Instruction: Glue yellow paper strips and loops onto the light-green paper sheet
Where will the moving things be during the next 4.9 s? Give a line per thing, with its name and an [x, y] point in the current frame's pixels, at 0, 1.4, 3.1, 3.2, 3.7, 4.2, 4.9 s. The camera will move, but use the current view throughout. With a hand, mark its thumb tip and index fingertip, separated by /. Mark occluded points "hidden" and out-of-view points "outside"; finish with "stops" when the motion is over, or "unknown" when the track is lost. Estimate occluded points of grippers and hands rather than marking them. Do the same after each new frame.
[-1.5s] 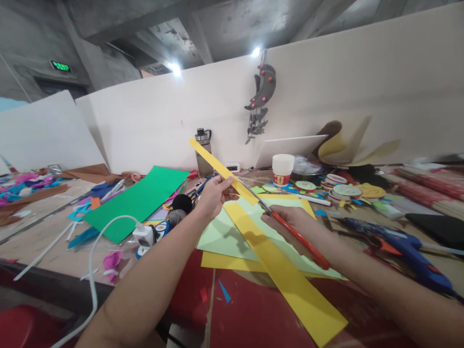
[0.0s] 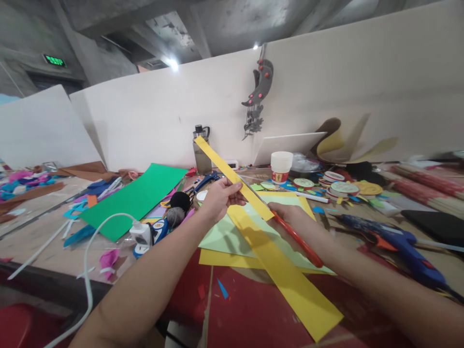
narrow yellow paper strip: [233, 178] [241, 187] [255, 201] [255, 203] [263, 216] [266, 220] [273, 235]
left hand: [247, 182]/[241, 186] [238, 177]/[234, 182] [243, 179]/[239, 185] [238, 177]/[234, 182] [249, 184]/[241, 190] [240, 177]/[233, 183] [241, 178]/[232, 184]
right hand: [268, 218]/[270, 224] [267, 222]/[266, 225] [269, 219]/[261, 220] [269, 221]/[259, 221] unknown

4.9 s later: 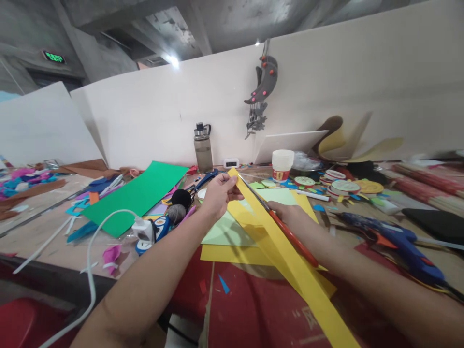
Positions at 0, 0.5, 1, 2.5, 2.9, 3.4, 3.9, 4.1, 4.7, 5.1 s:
narrow yellow paper strip: [274, 232] [284, 235] [263, 222] [247, 187] [249, 188] [248, 188] [248, 191] [250, 189] [243, 188] [244, 178]
scissors with red and yellow handles: [277, 219] [280, 217] [283, 201] [281, 201] [282, 202] [282, 202] [285, 200] [286, 200] [284, 200] [289, 196]
left hand: [242, 175]/[234, 181] [252, 182]/[241, 187] [233, 173]/[227, 178] [257, 187]/[252, 186] [253, 187]/[253, 183] [260, 195]/[256, 184] [254, 187]/[246, 182] [253, 187]/[252, 181] [242, 177]/[233, 180] [258, 188]/[250, 181]
right hand: [266, 217]/[263, 219] [271, 214]/[264, 216] [265, 201]/[274, 206] [263, 207]/[266, 206] [266, 203]/[267, 208] [264, 205]/[264, 207] [264, 203]/[271, 207] [268, 203]/[269, 205] [273, 193]/[268, 203] [264, 201]/[272, 204]

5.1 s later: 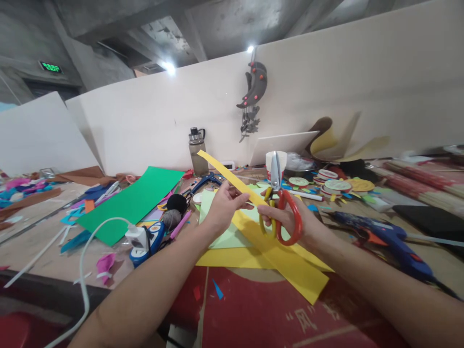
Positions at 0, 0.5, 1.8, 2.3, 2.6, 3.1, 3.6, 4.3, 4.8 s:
narrow yellow paper strip: [236, 182] [215, 172] [215, 171] [218, 172] [219, 173] [222, 174] [226, 176] [226, 179] [233, 183]
scissors with red and yellow handles: [279, 198] [276, 213] [274, 213] [272, 215] [271, 216] stops
left hand: [250, 191]/[242, 184] [220, 175]/[214, 171] [223, 175]/[217, 171] [229, 179]/[223, 174] [229, 180]/[223, 173] [230, 180]/[224, 175] [236, 184]/[231, 172] [231, 180]/[225, 177] [237, 184]/[230, 179]
right hand: [255, 205]/[264, 206] [258, 209]/[260, 206] [253, 213]/[268, 222] [255, 216]/[264, 221] stops

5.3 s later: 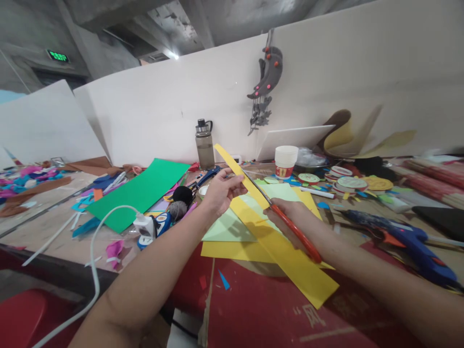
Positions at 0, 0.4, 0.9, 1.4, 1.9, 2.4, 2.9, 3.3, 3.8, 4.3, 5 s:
narrow yellow paper strip: [243, 177] [240, 175] [242, 178] [244, 181] [247, 184] [250, 187] [250, 190] [254, 193] [253, 194] [256, 198] [260, 204]
scissors with red and yellow handles: [278, 211] [276, 212] [284, 214] [287, 216] [282, 215] [281, 214] [280, 214] [283, 215] [281, 214] stops
right hand: [266, 210]/[270, 219] [267, 213]/[268, 217] [265, 211]/[267, 215] [267, 214]/[267, 217] [273, 218]/[263, 214] unknown

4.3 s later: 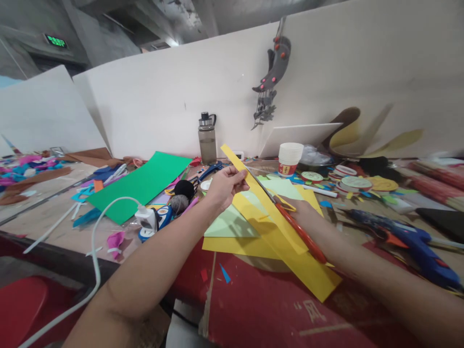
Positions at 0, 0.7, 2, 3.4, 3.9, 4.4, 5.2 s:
narrow yellow paper strip: [260, 193] [263, 200] [278, 213] [284, 223] [291, 232] [289, 237] [262, 198]
scissors with red and yellow handles: [284, 212] [281, 211] hidden [285, 211] [286, 210] [284, 208] [278, 193]
left hand: [251, 169]/[242, 175] [249, 168]/[241, 173] [258, 173]/[248, 177] [251, 170]/[244, 174] [257, 172]/[246, 177] [262, 179]/[254, 181] [219, 164]/[223, 166]

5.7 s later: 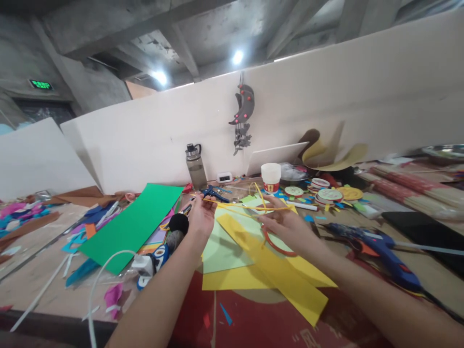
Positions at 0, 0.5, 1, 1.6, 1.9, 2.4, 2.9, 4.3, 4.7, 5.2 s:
narrow yellow paper strip: [236, 206] [239, 202] [238, 206] [233, 209] [237, 211] [238, 215] [250, 223] [237, 224] [235, 226] [234, 232]
scissors with red and yellow handles: [267, 230] [267, 230] [267, 230] [267, 230] [267, 230] [267, 230] [267, 230] [275, 209] [272, 212] [269, 210]
left hand: [198, 194]/[203, 195] [217, 197]/[216, 191] [224, 201]/[222, 201] [232, 203]/[228, 201] [237, 206]/[233, 202] [231, 204]/[230, 202] [239, 206]/[240, 201] [234, 212]/[231, 208] [234, 212]/[232, 208] [242, 210]/[239, 210]
right hand: [260, 214]/[257, 198] [265, 213]/[262, 204] [263, 219]/[254, 202] [260, 236]/[255, 235] [257, 235]/[252, 235] [258, 232]/[250, 231] [270, 205]/[264, 206] [281, 216]/[281, 211] [279, 217]/[278, 211] [277, 216]/[275, 209]

